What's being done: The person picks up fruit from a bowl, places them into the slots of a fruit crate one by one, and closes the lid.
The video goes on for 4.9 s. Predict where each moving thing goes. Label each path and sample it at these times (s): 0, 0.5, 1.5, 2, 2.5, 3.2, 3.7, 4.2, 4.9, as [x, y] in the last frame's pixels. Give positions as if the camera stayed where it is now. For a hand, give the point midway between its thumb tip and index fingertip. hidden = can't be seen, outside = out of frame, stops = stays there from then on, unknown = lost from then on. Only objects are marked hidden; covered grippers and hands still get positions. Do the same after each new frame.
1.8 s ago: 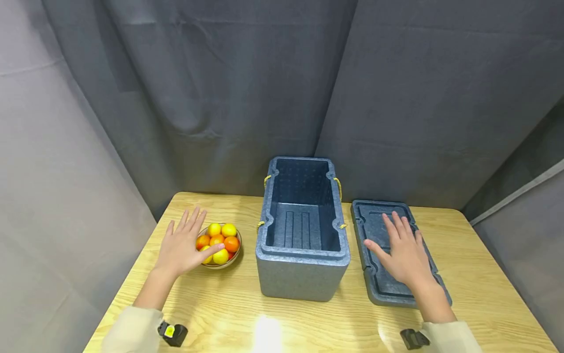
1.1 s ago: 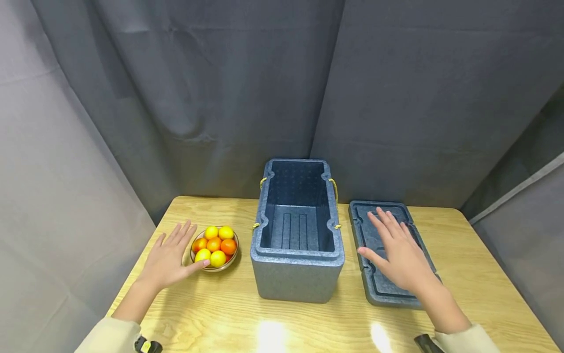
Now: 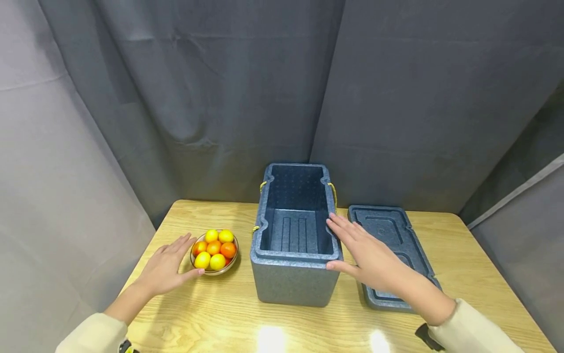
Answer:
yellow lemon: [203, 261] [203, 261] [203, 261] [203, 261] [203, 259] [200, 242] [207, 233] [214, 233] [231, 214]
left hand: [211, 252] [211, 249] [214, 256] [217, 256] [217, 255] [214, 239] [220, 230] [228, 230] [243, 211]

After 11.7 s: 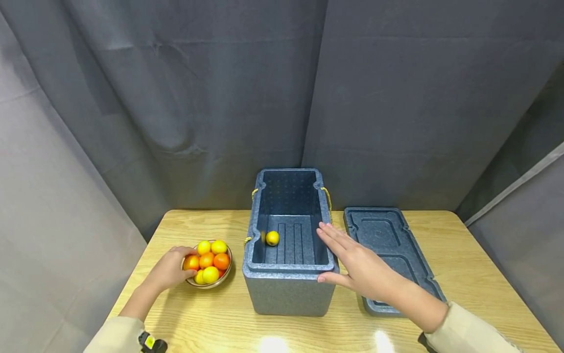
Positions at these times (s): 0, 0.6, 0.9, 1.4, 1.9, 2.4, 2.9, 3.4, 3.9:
orange: [191, 263] [191, 260] [193, 260] [198, 258] [209, 252] [216, 245] [224, 235] [232, 222] [249, 207]
left hand: [208, 259] [207, 257] [210, 257] [213, 256] [222, 249] [229, 242] [237, 233] [246, 221] [262, 207]

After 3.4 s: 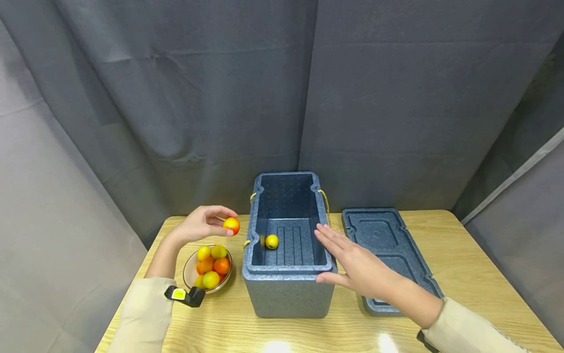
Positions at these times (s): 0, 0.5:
orange: [231, 226] [248, 210]
left hand: [245, 224] [260, 210]

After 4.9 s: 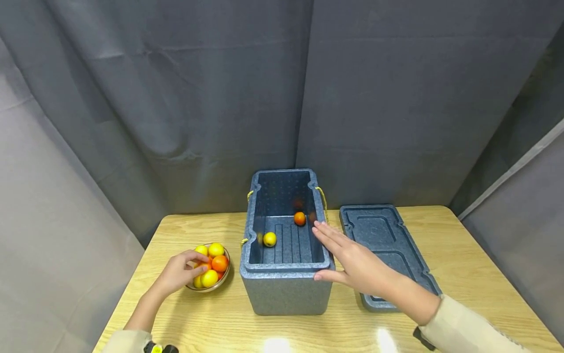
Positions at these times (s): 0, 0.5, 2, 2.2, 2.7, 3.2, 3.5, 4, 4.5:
yellow lemon: [210, 278] [210, 278] [205, 275] [206, 273] [208, 269] [211, 260] [211, 255] [210, 252] [214, 242]
left hand: [219, 262] [224, 272] [220, 270] [220, 269] [222, 265] [225, 256] [226, 252] [225, 248] [228, 239]

